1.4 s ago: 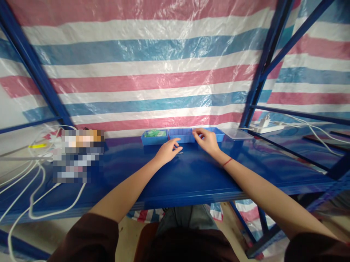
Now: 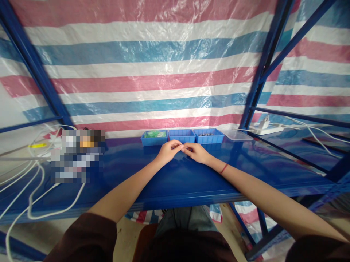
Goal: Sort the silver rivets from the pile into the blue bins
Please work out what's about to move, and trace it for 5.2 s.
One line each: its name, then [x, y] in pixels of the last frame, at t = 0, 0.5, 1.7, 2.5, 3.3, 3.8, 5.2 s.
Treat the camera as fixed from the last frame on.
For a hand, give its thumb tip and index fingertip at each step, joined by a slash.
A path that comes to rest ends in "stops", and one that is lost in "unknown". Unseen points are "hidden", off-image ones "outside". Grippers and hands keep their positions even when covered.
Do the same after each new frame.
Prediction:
silver rivet: hidden hidden [181, 152] [183, 144] [184, 142] [186, 140] hidden
left hand: [183, 146]/[182, 146] [181, 145]/[182, 144] [178, 152]/[181, 152] [182, 144]/[182, 144] stops
right hand: [182, 150]/[181, 152] [186, 143]/[185, 144] [183, 153]/[182, 154] [183, 147]/[182, 147] [186, 141]/[187, 141] [186, 139]/[186, 139] [183, 149]/[182, 151]

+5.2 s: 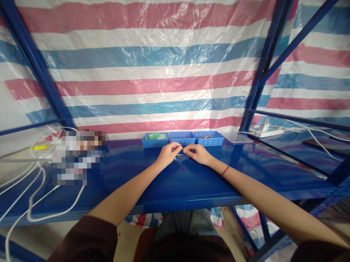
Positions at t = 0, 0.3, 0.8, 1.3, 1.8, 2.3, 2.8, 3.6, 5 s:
silver rivet: hidden hidden hidden hidden hidden [183, 150] [184, 148] [187, 142] hidden
left hand: [182, 148]/[182, 148] [183, 148]/[183, 147] [182, 147]/[182, 147] [181, 148]/[182, 147] [180, 156]/[181, 157] [182, 152]/[183, 151] [183, 148]/[184, 147] [182, 149]/[181, 142] [182, 149]/[183, 146]
right hand: [184, 151]/[182, 154] [184, 151]/[183, 154] [186, 150]/[186, 151] [188, 143]/[188, 146] [205, 134]/[205, 131] [184, 151]/[183, 154] [183, 152]/[182, 154] [189, 140]/[189, 143] [184, 149]/[185, 151]

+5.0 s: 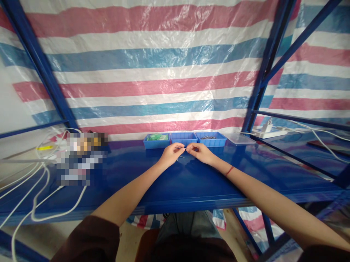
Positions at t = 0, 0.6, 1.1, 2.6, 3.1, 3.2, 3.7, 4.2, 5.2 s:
left hand: [184, 149]/[184, 147] [186, 152]/[187, 151] [184, 149]/[183, 145] [172, 144]/[175, 142] [175, 150]/[178, 151] [176, 152]/[179, 153] [181, 151]/[182, 152] [179, 147]/[180, 154] [182, 153]/[182, 150]

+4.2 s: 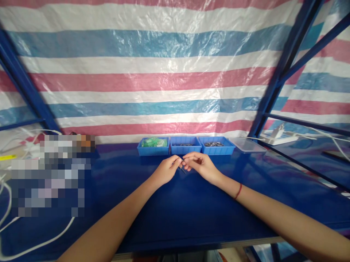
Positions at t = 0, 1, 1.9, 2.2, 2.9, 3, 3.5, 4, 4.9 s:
silver rivet: hidden [199, 177] [187, 161] [187, 162] [188, 159] [188, 158] hidden hidden hidden
silver rivet: hidden hidden hidden hidden hidden hidden [168, 174] [174, 169] [187, 159]
left hand: [182, 159]/[183, 166] [184, 166]/[185, 161] [183, 168]/[190, 163] [191, 169]/[192, 165] [191, 163]/[193, 164] [190, 162]/[191, 163] [176, 156]/[179, 154] [178, 171]/[174, 170] [186, 159]/[188, 162]
right hand: [185, 161]/[184, 159] [213, 140]/[213, 141] [190, 166]/[186, 167] [188, 162]/[189, 164] [189, 158]/[191, 160] [189, 158]/[190, 160] [211, 139]/[210, 140] [189, 161]/[186, 156] [188, 159]/[188, 159]

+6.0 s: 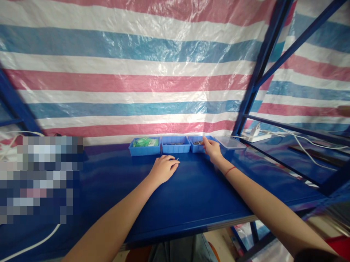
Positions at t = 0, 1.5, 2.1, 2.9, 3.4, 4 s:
silver rivet: [177, 161] [177, 155] [206, 135] hidden hidden hidden
left hand: [176, 164]/[180, 163] [174, 155]/[176, 154] [173, 161]/[167, 167] [161, 163]/[157, 169] [146, 158]/[145, 161] [140, 154]/[139, 149]

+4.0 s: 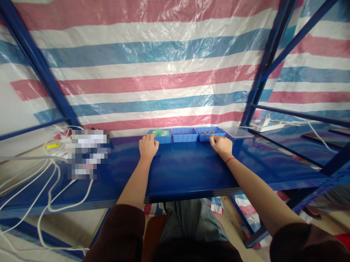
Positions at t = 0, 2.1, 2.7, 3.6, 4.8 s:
blue plastic bin: [160, 136] [190, 139] [186, 140] [188, 140] [150, 137]
bunch of green plastic bags: [160, 132] [184, 138] [177, 142] hidden [180, 153]
left hand: [155, 141]/[154, 137] [186, 147]/[177, 132] [172, 135]/[173, 133] unknown
right hand: [212, 136]/[214, 142] [187, 138]/[200, 123] [189, 133]/[192, 124] [186, 139]/[190, 123] [175, 160]/[171, 147]

